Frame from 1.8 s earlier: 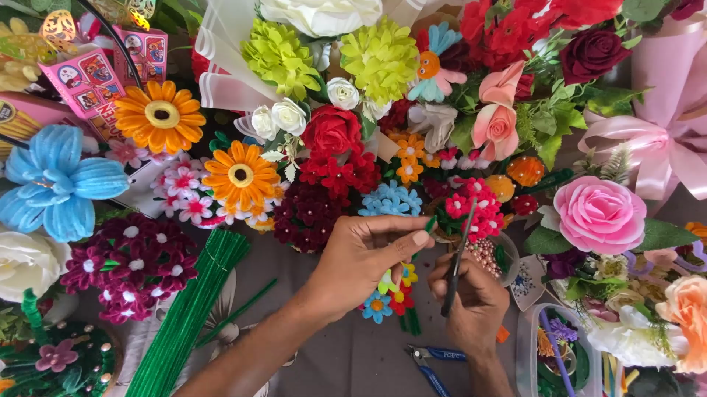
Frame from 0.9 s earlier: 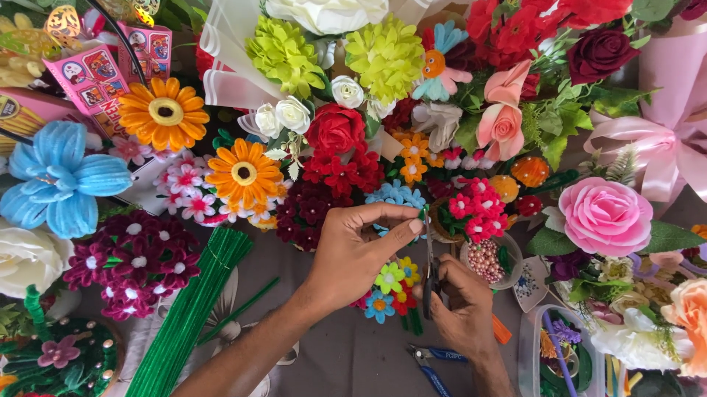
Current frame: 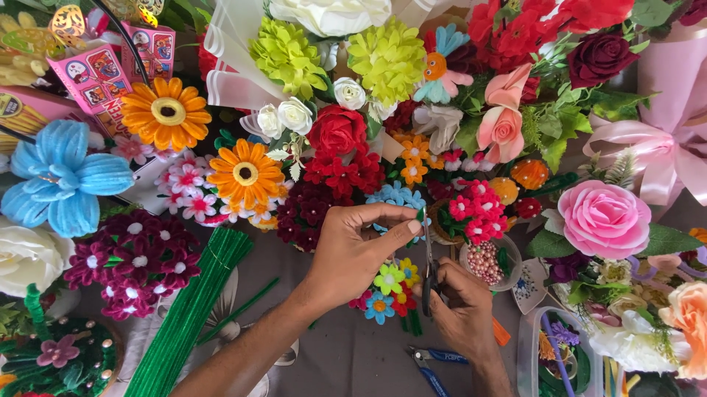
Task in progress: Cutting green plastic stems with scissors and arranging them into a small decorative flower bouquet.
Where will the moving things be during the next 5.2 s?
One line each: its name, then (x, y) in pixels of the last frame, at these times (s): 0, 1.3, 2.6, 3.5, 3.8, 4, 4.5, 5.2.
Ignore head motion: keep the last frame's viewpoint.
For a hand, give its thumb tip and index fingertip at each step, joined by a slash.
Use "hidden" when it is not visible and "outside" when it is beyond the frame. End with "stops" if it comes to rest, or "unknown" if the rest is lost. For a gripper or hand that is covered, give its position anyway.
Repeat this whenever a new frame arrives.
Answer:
right hand: (419, 286)/(444, 303) (430, 296)/(421, 295) (420, 288)/(421, 298) (420, 290)/(426, 299) (418, 289)/(437, 302) (416, 288)/(434, 302) (417, 287)/(438, 303) (424, 284)/(430, 297)

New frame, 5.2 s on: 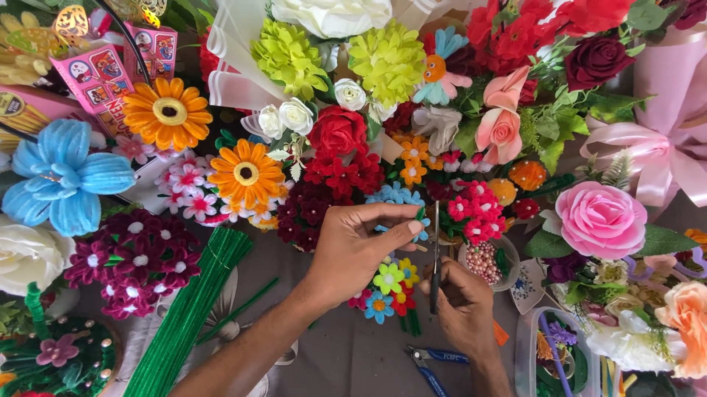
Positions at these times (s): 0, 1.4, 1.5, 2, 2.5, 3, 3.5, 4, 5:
black-handled scissors: (436, 260) (479, 339) (475, 339) (471, 340) (476, 340) (471, 341) (490, 328) (483, 310) (499, 288)
short green stem piece: (420, 214) (322, 306) (323, 306) (326, 310) (326, 310) (326, 310) (326, 310) (326, 310) hidden
short green stem piece: (403, 324) (403, 324) (403, 324) (403, 324) (398, 329) (394, 334) (448, 348) (438, 339) (436, 318)
left hand: (412, 232)/(418, 208) (318, 314)/(315, 301) (318, 317)/(316, 303) (366, 344)/(363, 338) (415, 327)/(405, 332) (402, 331)/(394, 321) (434, 367)/(428, 365) (424, 342)/(423, 348) (416, 325)/(420, 317)
right hand: (423, 284)/(429, 296) (463, 360)/(464, 370) (462, 364)/(461, 366) (457, 358)/(460, 377) (463, 361)/(464, 383) (457, 362)/(460, 384) (468, 349)/(462, 339) (445, 331)/(445, 327) (458, 311)/(453, 307)

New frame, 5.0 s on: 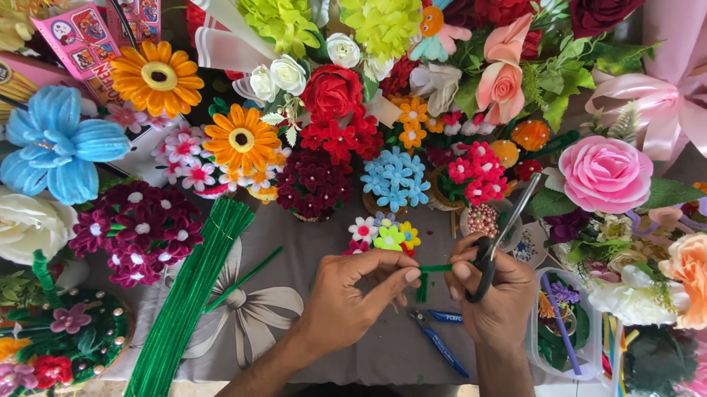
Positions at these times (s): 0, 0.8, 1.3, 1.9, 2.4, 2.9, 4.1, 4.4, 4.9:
black-handled scissors: (498, 239) (479, 238) (474, 236) (472, 233) (477, 226) (483, 223) (462, 219) (461, 213) (433, 221)
short green stem piece: (434, 268) (425, 250) (423, 246) (419, 244) (422, 237) (423, 237) (430, 241) (415, 192) (412, 175)
left hand: (414, 276)/(419, 270) (396, 249)/(410, 245) (401, 247)/(408, 240) (392, 244)/(403, 236) (385, 235)/(396, 231) (391, 239)/(400, 236) (419, 251)/(427, 239) (406, 206)/(414, 196) (404, 192)/(409, 172)
right hand: (457, 264)/(452, 260) (446, 257)/(450, 253) (444, 251)/(451, 246) (442, 254)/(449, 244) (444, 247)/(447, 242) (450, 242)/(455, 240) (438, 242)/(447, 241) (440, 244)/(445, 257) (421, 252)/(429, 257)

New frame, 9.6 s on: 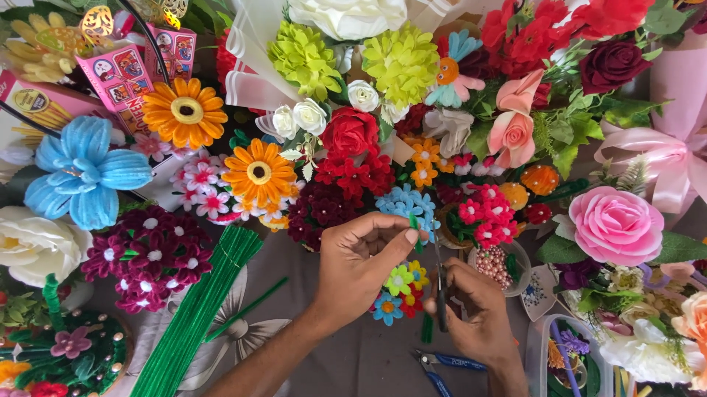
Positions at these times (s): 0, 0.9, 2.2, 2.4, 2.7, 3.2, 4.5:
left hand: (408, 240)/(413, 227) (413, 243)/(418, 215) (409, 238)/(415, 213) (409, 239)/(417, 214) (408, 239)/(418, 217) (410, 235)/(418, 222) (410, 236)/(416, 223)
right hand: (429, 300)/(431, 301) (419, 294)/(439, 298) (422, 291)/(458, 304) (421, 292)/(451, 307) (423, 293)/(448, 306) (424, 295)/(444, 308) (423, 297)/(440, 303)

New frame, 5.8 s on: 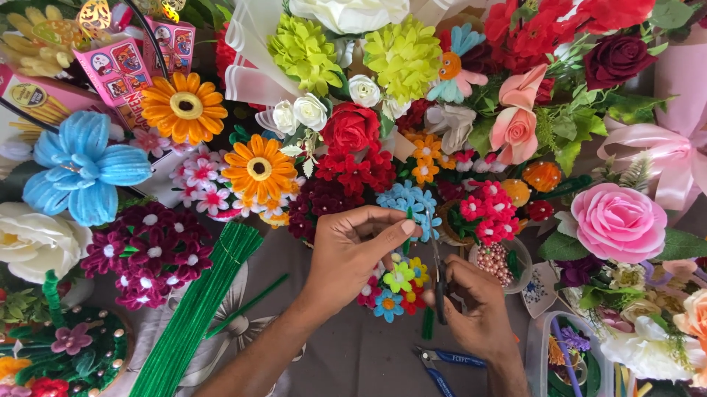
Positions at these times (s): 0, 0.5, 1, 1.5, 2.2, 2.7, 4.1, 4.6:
left hand: (405, 229)/(412, 219) (409, 239)/(412, 208) (414, 238)/(418, 211) (413, 238)/(416, 212) (414, 237)/(417, 214) (408, 236)/(412, 209) (413, 243)/(414, 215) (412, 244)/(415, 215)

